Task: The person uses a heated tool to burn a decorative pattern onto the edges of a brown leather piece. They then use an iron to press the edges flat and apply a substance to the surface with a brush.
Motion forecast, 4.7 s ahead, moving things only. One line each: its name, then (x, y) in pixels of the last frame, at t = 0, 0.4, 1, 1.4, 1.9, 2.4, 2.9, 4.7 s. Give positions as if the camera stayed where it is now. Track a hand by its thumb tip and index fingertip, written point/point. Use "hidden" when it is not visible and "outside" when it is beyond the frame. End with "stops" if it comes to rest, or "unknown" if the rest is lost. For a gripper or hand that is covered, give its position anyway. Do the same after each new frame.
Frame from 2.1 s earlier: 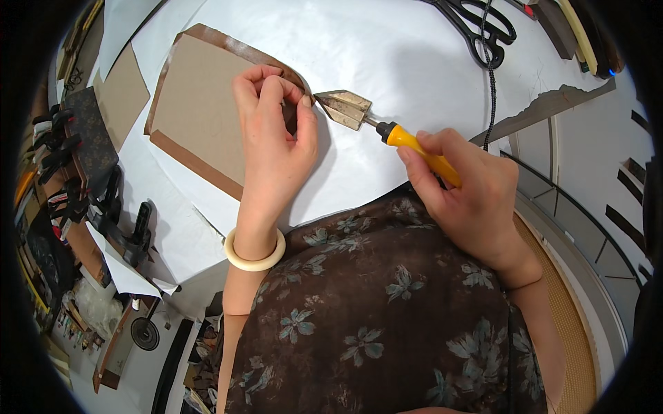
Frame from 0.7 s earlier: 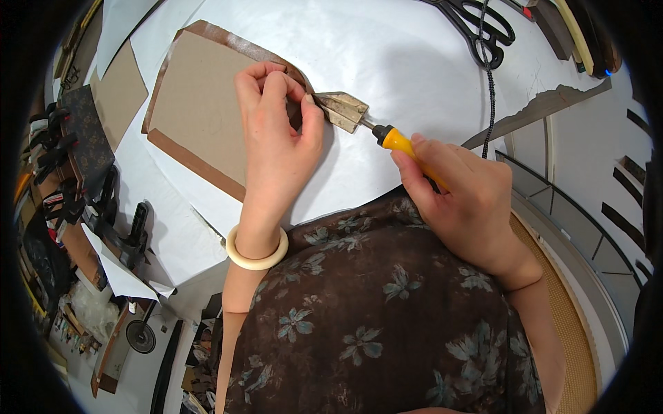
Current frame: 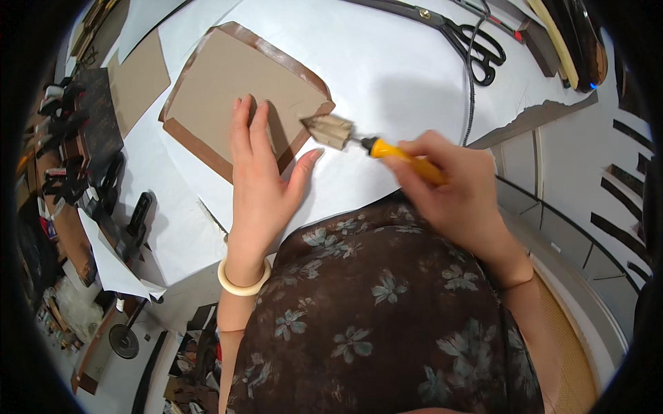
brown leather panel with tan card backing: (242, 97) (184, 107) (180, 212) (164, 246) (144, 253) (135, 206) (165, 208) (171, 52)
mini iron with yellow handle: (371, 145) (484, 66) outside hidden hidden hidden outside outside
left hand: (307, 147)/(266, 103) (199, 149)/(192, 112) (99, 142)/(78, 151) (97, 159)/(63, 178) (107, 175)/(61, 203) (71, 160)/(59, 184) (67, 145)/(68, 147) (319, 252)/(318, 190)
right hand: (391, 156)/(402, 146) (494, 102)/(486, 91) unknown

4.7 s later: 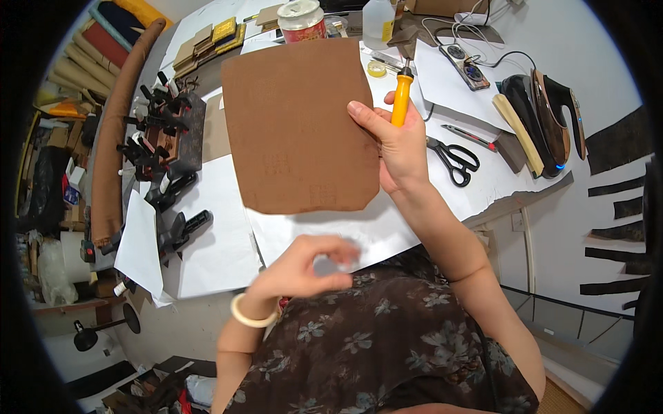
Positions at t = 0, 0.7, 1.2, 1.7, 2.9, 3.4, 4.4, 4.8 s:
brown leather panel with tan card backing: (301, 126) (274, 121) (280, 117) (283, 123) (257, 115) (258, 113) (242, 120) (251, 115)
mini iron with yellow handle: (406, 72) (405, 150) (405, 143) (408, 133) (385, 174) (384, 158) (379, 193) (370, 200)
left hand: (347, 273)/(353, 237) (287, 191)/(263, 159) (298, 199)/(271, 160) (303, 201)/(276, 163) (283, 189)/(264, 156) (279, 183)/(253, 151) (259, 168)/(249, 142) (257, 162)/(253, 139)
right hand: (352, 106)/(382, 99) (414, 166)/(417, 153) (409, 168)/(414, 160) (417, 155)/(416, 159) (395, 194)/(402, 184) (404, 177)/(401, 179) (383, 210)/(388, 203) (383, 212)/(387, 206)

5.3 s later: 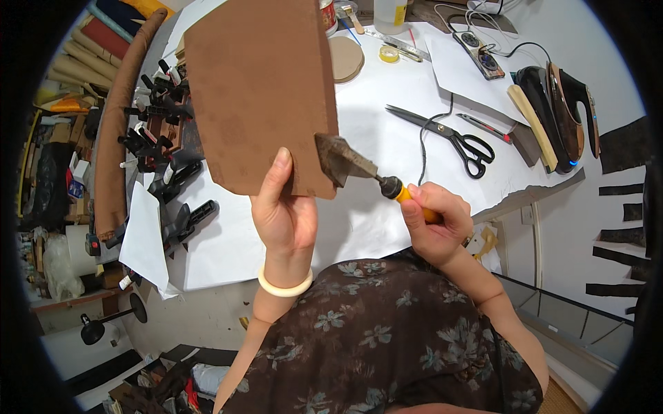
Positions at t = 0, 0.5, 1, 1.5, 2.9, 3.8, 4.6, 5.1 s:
brown leather panel with tan card backing: (266, 95) (305, 96) (308, 92) (332, 173) (324, 175) (326, 173) (328, 169) (321, 169)
mini iron with yellow handle: (388, 185) (424, 128) (452, 76) (495, 101) (431, 183) (408, 186) (402, 193) (416, 159)
left hand: (270, 156)/(270, 132) (309, 174)/(296, 139) (316, 185)/(320, 148) (398, 179)/(420, 180) (378, 156)/(373, 156) (376, 154)/(369, 153) (363, 189)/(353, 193) (350, 202)/(335, 201)
right hand: (396, 203)/(406, 196) (429, 151)/(435, 149) (470, 100)/(457, 103) (508, 121)/(493, 118) (441, 194)/(449, 193) (412, 206)/(419, 203) (405, 212)/(414, 212) (426, 174)/(431, 166)

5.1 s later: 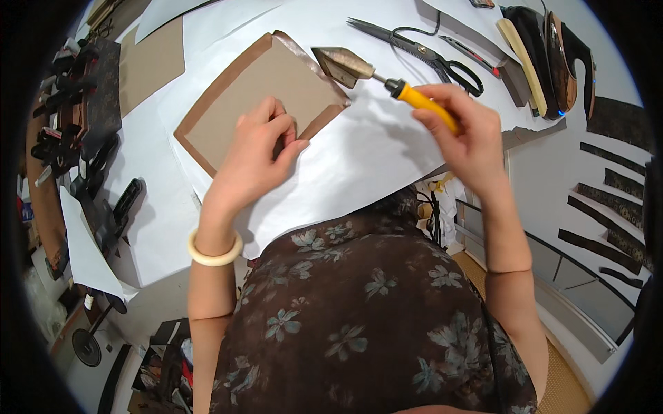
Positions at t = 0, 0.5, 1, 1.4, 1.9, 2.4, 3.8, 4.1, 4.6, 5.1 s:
mini iron with yellow handle: (395, 87) (361, 113) (345, 110) (339, 124) (319, 131) (349, 115) (358, 121) (338, 126) (317, 160) (316, 165)
left hand: (304, 145)/(285, 146) (296, 144)/(280, 147) (288, 145)/(272, 150) (277, 164)/(263, 168) (271, 164)/(259, 164) (292, 178)/(276, 169) (274, 183)/(260, 188) (272, 185)/(259, 188) (267, 187)/(258, 188) (265, 188)/(257, 187)
right hand: (411, 108)/(416, 98) (371, 110)/(390, 99) (356, 106)/(375, 96) (355, 115)/(369, 107) (334, 122)/(349, 114) (361, 109)/(379, 98) (374, 112)/(384, 102) (357, 123)/(361, 114) (338, 150)/(338, 143) (338, 163)/(332, 151)

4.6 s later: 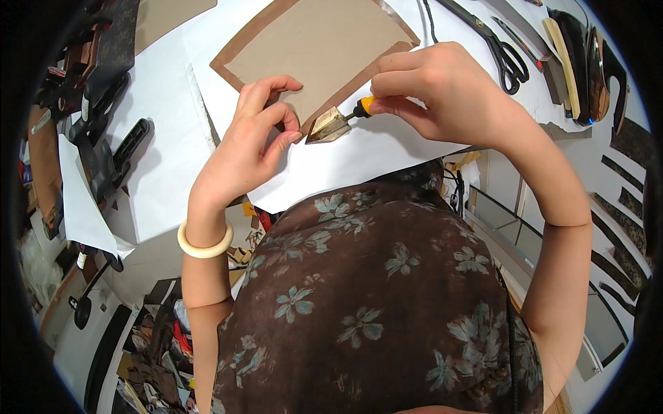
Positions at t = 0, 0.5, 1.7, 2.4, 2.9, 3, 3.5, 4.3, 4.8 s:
brown leather panel with tan card backing: (313, 52) (313, 52) (313, 50) (310, 51) (314, 53) (314, 51) (314, 42) (322, 40) (324, 40)
mini iron with yellow handle: (359, 110) (357, 115) (346, 119) (348, 129) (371, 113) (402, 81) (505, 42) (485, 84) (470, 102)
left hand: (294, 135)/(285, 134) (292, 136)/(283, 134) (276, 114)/(291, 95) (254, 99)/(267, 85) (258, 100)/(268, 88) (261, 102)/(268, 88) (401, 51)/(402, 36) (384, 52)/(382, 48) (382, 56)/(378, 53)
right hand: (384, 103)/(386, 95) (382, 116)/(377, 103) (367, 124)/(371, 112) (385, 139)/(380, 138) (408, 123)/(400, 119) (426, 101)/(423, 94) (520, 60)/(510, 60) (498, 102)/(496, 100) (483, 120)/(486, 117)

